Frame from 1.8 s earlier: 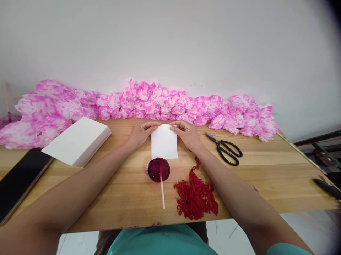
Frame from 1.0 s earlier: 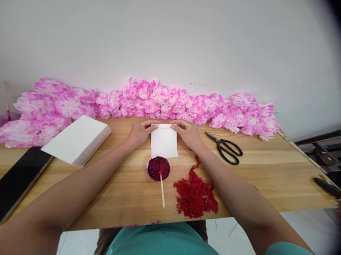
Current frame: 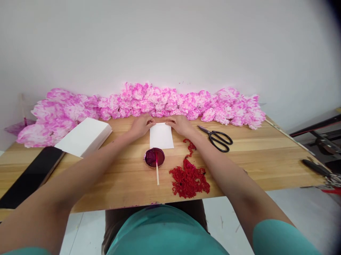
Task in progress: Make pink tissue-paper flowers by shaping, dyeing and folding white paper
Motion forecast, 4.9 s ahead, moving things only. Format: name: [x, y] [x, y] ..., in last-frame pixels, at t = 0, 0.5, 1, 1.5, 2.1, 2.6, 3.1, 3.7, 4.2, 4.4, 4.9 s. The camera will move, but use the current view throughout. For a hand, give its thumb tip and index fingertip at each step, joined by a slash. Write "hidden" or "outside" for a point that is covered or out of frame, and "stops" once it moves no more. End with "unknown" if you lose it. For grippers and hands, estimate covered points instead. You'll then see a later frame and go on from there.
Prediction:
right hand: [166, 122]/[163, 122] [169, 123]/[168, 124] [170, 124]/[169, 127] [171, 126]/[170, 128] [172, 124]/[169, 123] [170, 126]/[169, 125] [170, 125]/[168, 126] [170, 125]/[170, 128] [171, 126]/[172, 130] [171, 126]/[170, 128] [173, 125]/[169, 125]

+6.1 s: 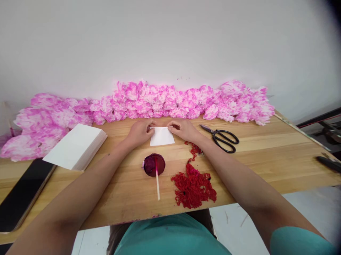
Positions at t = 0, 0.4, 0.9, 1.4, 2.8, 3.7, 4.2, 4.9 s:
left hand: [152, 130]/[156, 126] [158, 129]/[159, 126] [158, 130]/[159, 131] [159, 131]/[161, 130] [158, 130]/[156, 133] [154, 129]/[157, 130] [154, 131]/[156, 133] [158, 132]/[156, 131]
right hand: [170, 128]/[166, 128] [169, 128]/[165, 128] [165, 131]/[161, 127] [165, 130]/[162, 130] [172, 128]/[170, 130] stops

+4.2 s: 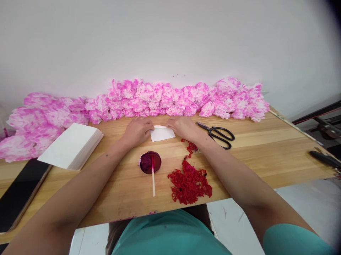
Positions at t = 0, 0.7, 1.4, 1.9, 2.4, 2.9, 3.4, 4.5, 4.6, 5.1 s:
white tissue paper sheet: [163, 133] [162, 134] [161, 130] [159, 132] [160, 131] [159, 129] [158, 128] [158, 123] [158, 123] [157, 128]
left hand: [150, 129]/[153, 131] [155, 130]/[153, 130] [152, 128]/[152, 130] [156, 124]/[159, 120] [155, 128]/[158, 128] [151, 127]/[157, 125] [148, 125]/[155, 120] [153, 123]/[154, 122] [155, 124]/[155, 122] [161, 124]/[158, 121]
right hand: [170, 126]/[169, 128] [169, 126]/[170, 129] [169, 124]/[166, 124] [167, 126]/[163, 125] [166, 125]/[161, 123] [166, 125]/[161, 123] [166, 126]/[161, 123] [164, 122]/[164, 113] [164, 123]/[163, 113] [162, 125]/[160, 113]

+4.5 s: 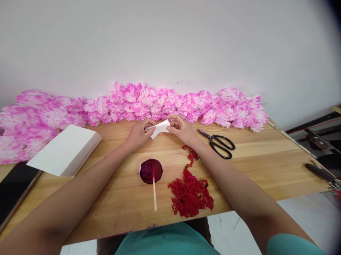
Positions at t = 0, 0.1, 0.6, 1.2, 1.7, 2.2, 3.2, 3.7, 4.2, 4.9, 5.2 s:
white tissue paper sheet: [160, 128] [160, 128] [158, 134] [159, 133] [159, 133] [159, 133] [159, 132] [159, 134] [159, 137] [161, 132] [160, 132]
left hand: [155, 129]/[156, 128] [157, 129]/[157, 127] [164, 131]/[160, 127] [161, 129]/[159, 127] [161, 130]/[160, 127] [161, 132]/[160, 128] [160, 130]/[158, 127] [161, 131]/[160, 127] [162, 133]/[162, 133] [158, 132]/[158, 126] [155, 132]/[158, 128]
right hand: [167, 128]/[166, 119] [166, 129]/[166, 119] [164, 131]/[162, 118] [164, 130]/[163, 117] [165, 128]/[164, 119] [165, 131]/[162, 121] [166, 128]/[164, 119] [166, 129]/[164, 118] [162, 136]/[159, 119] [167, 127]/[169, 126] [167, 129]/[167, 127]

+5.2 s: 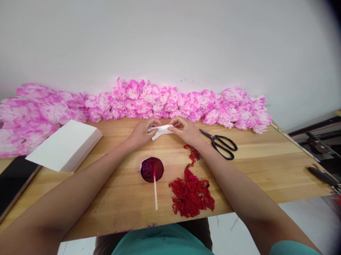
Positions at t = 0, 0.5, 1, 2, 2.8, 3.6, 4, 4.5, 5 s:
left hand: [157, 130]/[160, 126] [151, 127]/[156, 124] [150, 128]/[155, 126] [153, 130]/[152, 134] [154, 131]/[149, 135] [154, 123]/[156, 123] [156, 125]/[155, 127] [157, 128]/[158, 129] [160, 129]/[158, 127]
right hand: [169, 128]/[169, 125] [170, 129]/[166, 129] [170, 131]/[166, 130] [170, 130]/[169, 131] [171, 132]/[171, 134] [175, 123]/[172, 123] [173, 126]/[168, 124] [167, 132]/[163, 126] [167, 131]/[161, 128]

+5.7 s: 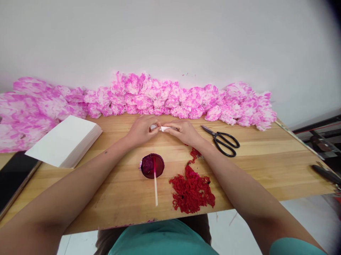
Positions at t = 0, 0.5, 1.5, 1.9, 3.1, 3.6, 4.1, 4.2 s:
right hand: [165, 130]/[160, 127] [165, 130]/[161, 129] [172, 120]/[170, 114] [171, 123]/[170, 122] [173, 122]/[169, 119] [173, 122]/[169, 123] [164, 130]/[161, 128] [165, 128]/[163, 129]

